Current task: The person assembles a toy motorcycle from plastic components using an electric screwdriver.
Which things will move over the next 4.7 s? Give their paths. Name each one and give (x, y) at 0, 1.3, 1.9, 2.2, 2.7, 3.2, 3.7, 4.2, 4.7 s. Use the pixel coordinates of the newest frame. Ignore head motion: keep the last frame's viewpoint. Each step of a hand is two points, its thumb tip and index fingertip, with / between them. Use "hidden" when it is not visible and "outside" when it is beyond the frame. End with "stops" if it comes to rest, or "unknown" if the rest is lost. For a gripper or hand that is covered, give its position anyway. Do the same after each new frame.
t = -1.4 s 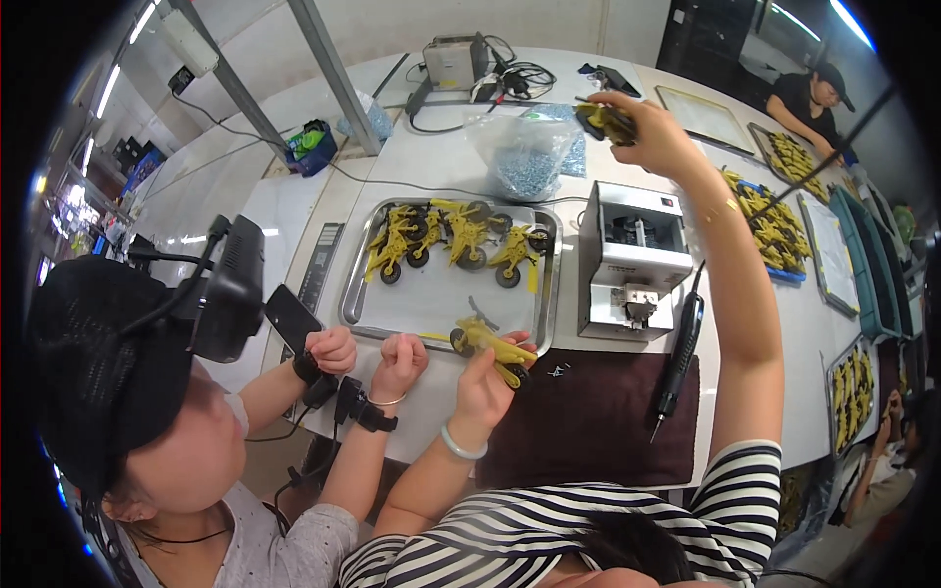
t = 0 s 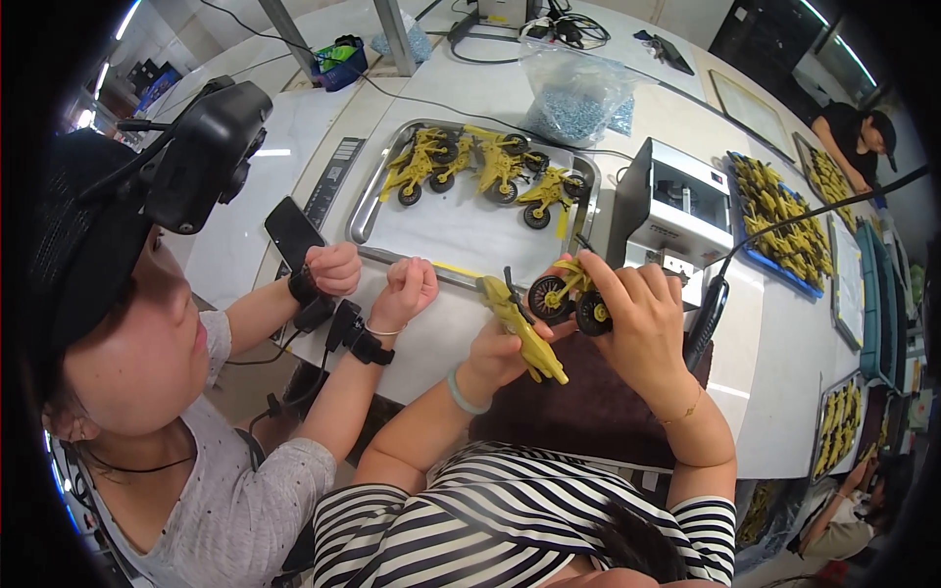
yellow toy motorcycle: (520, 329) (494, 282) (497, 280) (502, 297) (509, 289) (516, 286) (473, 488) hidden hidden
yellow toy motorcycle: (575, 291) (561, 272) (560, 269) (553, 267) (657, 123) (618, 152) stops
black electric screwdriver: (707, 320) (707, 320) (707, 320) (707, 320) (707, 320) (707, 320) (707, 320) (707, 320) (697, 343)
left hand: (509, 347)/(547, 323) (487, 286)/(509, 274) (489, 283)/(514, 273) (491, 297)/(522, 289) (508, 295)/(533, 282) (519, 295)/(533, 262) (478, 493)/(500, 474) (451, 474)/(459, 457) (502, 176)/(471, 161)
right hand: (593, 316)/(586, 257) (604, 344)/(592, 336) (600, 327)/(590, 318) (597, 284)/(576, 270) (672, 142)/(646, 104) (686, 200)/(676, 143) (692, 418)/(691, 382) (699, 419)/(701, 386) (679, 353)/(719, 328)

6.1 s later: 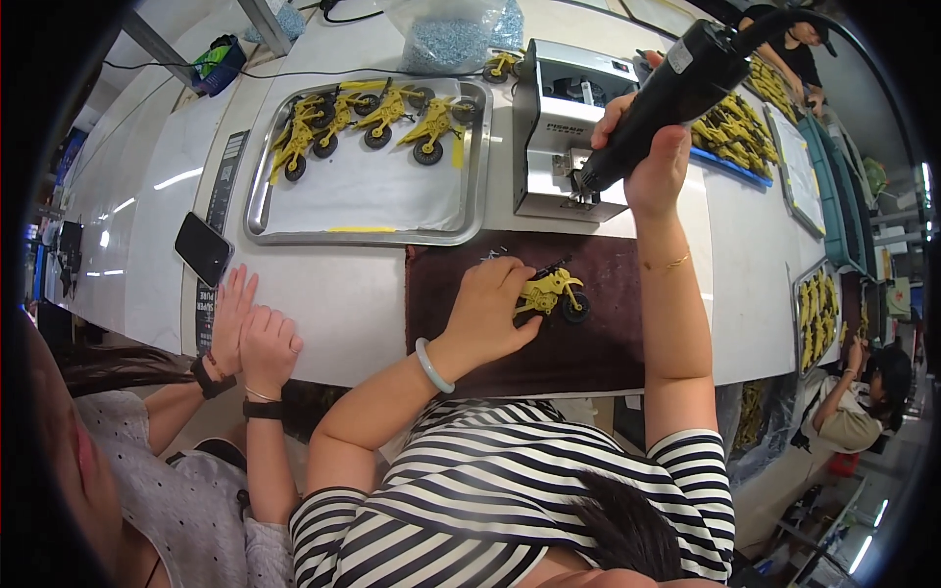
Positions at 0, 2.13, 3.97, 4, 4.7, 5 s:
black electric screwdriver: (662, 106) (671, 118) (682, 122) (676, 121) (633, 287) (619, 284)
left hand: (532, 315)/(533, 277) (542, 308)/(551, 292) (541, 307)/(544, 295) (541, 308)/(544, 296) (539, 309)/(540, 283) (536, 311)/(541, 283)
right hand: (682, 142)/(636, 57) (688, 144)/(671, 73) (708, 147)/(684, 80) (701, 144)/(681, 75) (657, 341)/(630, 212) (636, 336)/(607, 227)

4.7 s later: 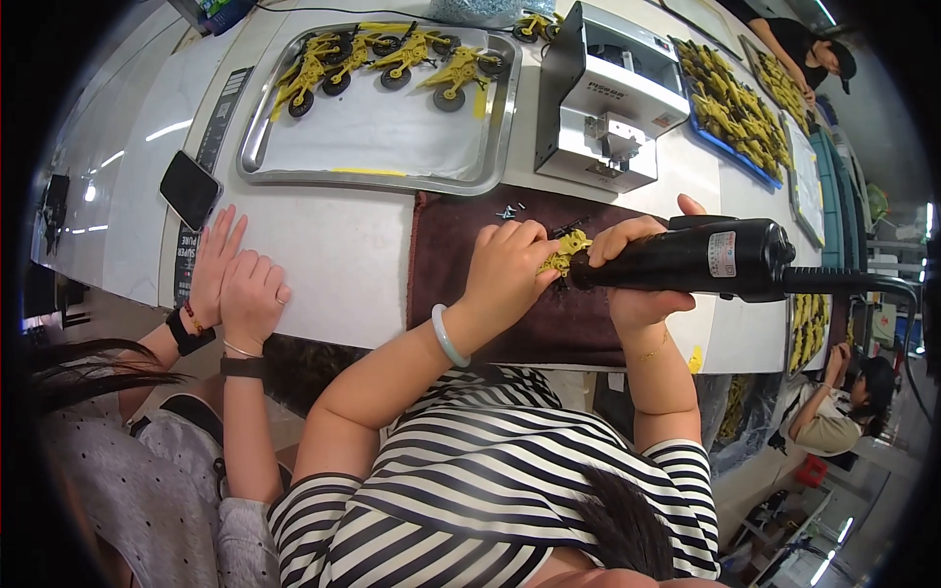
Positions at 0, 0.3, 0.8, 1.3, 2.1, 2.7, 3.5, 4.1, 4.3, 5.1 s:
yellow toy motorcycle: (563, 253) (562, 253) (563, 252) (559, 257) (536, 259) (538, 253) (556, 251) (559, 251) (557, 248) (540, 251)
black electric screwdriver: (684, 257) (671, 254) (667, 265) (724, 105) (628, 258) (631, 256) (724, 114) (741, 145) (737, 161) (626, 161)
left hand: (552, 276)/(557, 249) (549, 278)/(558, 249) (549, 275)/(558, 249) (533, 280)/(541, 242) (528, 286)/(535, 250) (525, 284)/(533, 250) (569, 305)/(566, 258) (566, 304)/(565, 257) (563, 303)/(564, 258) (558, 294)/(561, 258)
right hand: (696, 317)/(669, 186) (675, 310)/(645, 197) (665, 328)/(638, 206) (746, 132)/(728, 65) (631, 327)/(598, 190) (653, 323)/(598, 193) (751, 142)/(718, 84) (800, 162)/(754, 107) (789, 168)/(753, 130) (649, 220)/(602, 108)

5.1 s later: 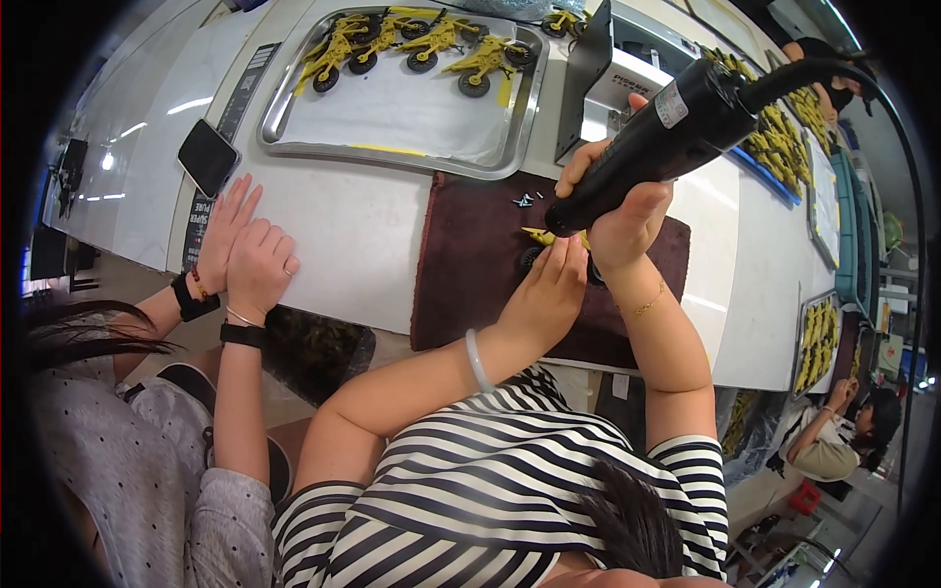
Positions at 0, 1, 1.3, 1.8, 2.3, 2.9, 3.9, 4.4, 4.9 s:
yellow toy motorcycle: (556, 243) (551, 244) (549, 245) (546, 242) (557, 245) (573, 250) (573, 250) (566, 253) (312, 389)
black electric screwdriver: (650, 147) (642, 159) (637, 152) (634, 143) (764, 305) (738, 299) (725, 305) (731, 262) (722, 262)
right hand: (672, 202)/(628, 97) (661, 215)/(601, 115) (657, 209)/(594, 113) (648, 198)/(592, 117) (812, 359)/(795, 249) (785, 336)/(763, 246) (776, 330)/(747, 250) (771, 283)/(751, 244) (763, 270)/(736, 233)

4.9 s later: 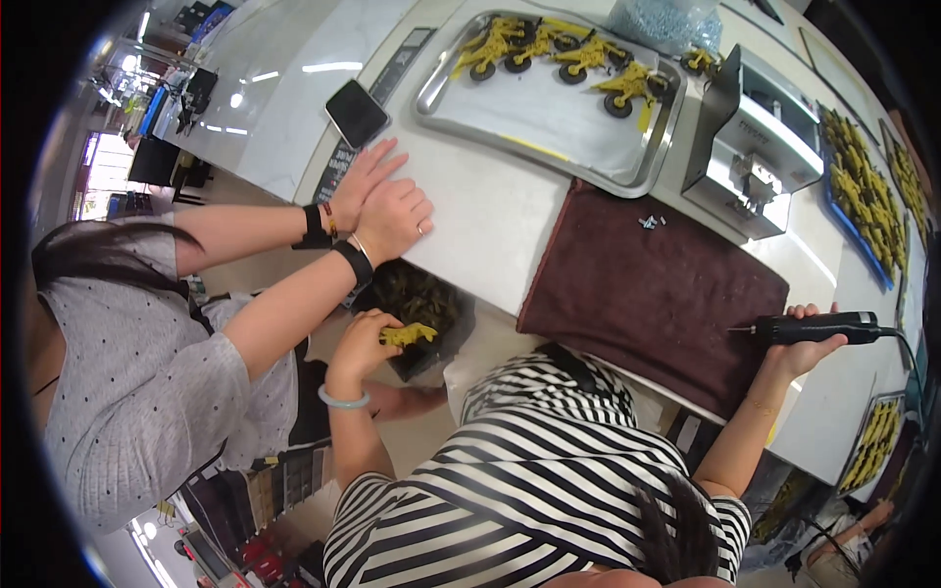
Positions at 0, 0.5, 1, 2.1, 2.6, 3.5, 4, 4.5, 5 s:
yellow toy motorcycle: (631, 85) (624, 77) (677, 179) (690, 278) (688, 282) (691, 280) (691, 272) stops
black electric screwdriver: (813, 328) (823, 328) (835, 349) (845, 157) (813, 266) (875, 177) (845, 253) (806, 316) (795, 329)
left hand: (400, 361)/(407, 336) (611, 100)/(601, 87) (660, 202)/(664, 167) (671, 292)/(683, 269) stops
right hand: (847, 344)/(831, 302) (849, 346)/(845, 309) (849, 354)/(837, 328) (855, 179)/(840, 128) (809, 313)/(803, 209) (897, 210)/(881, 144) (862, 300)/(850, 202) (804, 372)/(818, 261) (782, 381)/(791, 277)

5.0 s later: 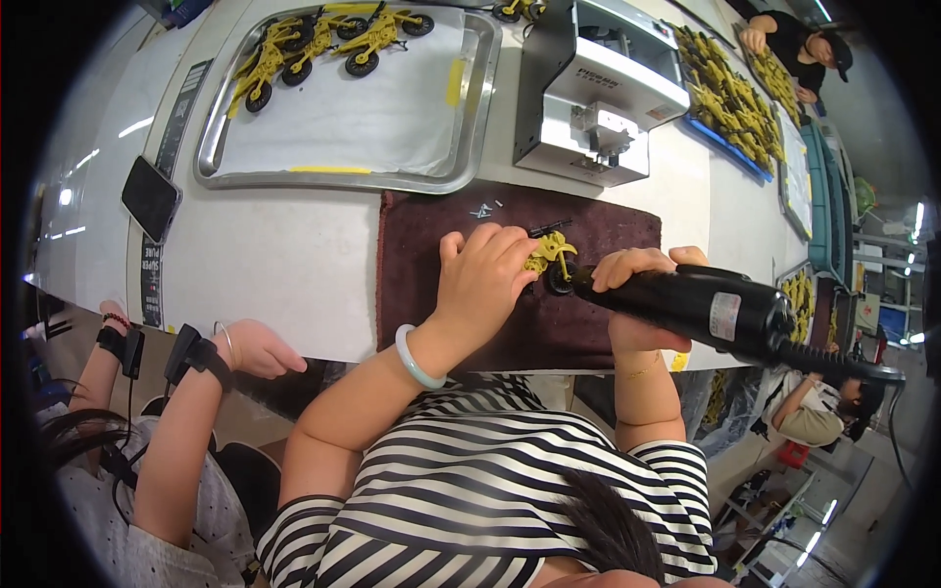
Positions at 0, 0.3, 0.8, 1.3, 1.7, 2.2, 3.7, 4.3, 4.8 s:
yellow toy motorcycle: (544, 254) (541, 258) (540, 256) (538, 256) (540, 255) (547, 257) (519, 256) (539, 253) (513, 253)
black electric screwdriver: (688, 303) (763, 144) (711, 203) (663, 279) (655, 288) (747, 115) (593, 157) (739, 107) (651, 259)
left hand: (531, 276)/(533, 247) (525, 278)/(529, 248) (523, 278)/(529, 246) (523, 279)/(529, 246) (523, 273)/(533, 245) (529, 277)/(537, 241) (517, 273)/(501, 214) (513, 276)/(507, 244) (504, 289)/(497, 264)
right hand: (687, 364)/(669, 243) (804, 202)/(788, 99) (752, 264)/(704, 128) (670, 350)/(636, 195) (646, 361)/(619, 222) (789, 154)/(761, 70) (607, 228)/(539, 116) (773, 149)/(738, 62) (667, 341)/(623, 161)

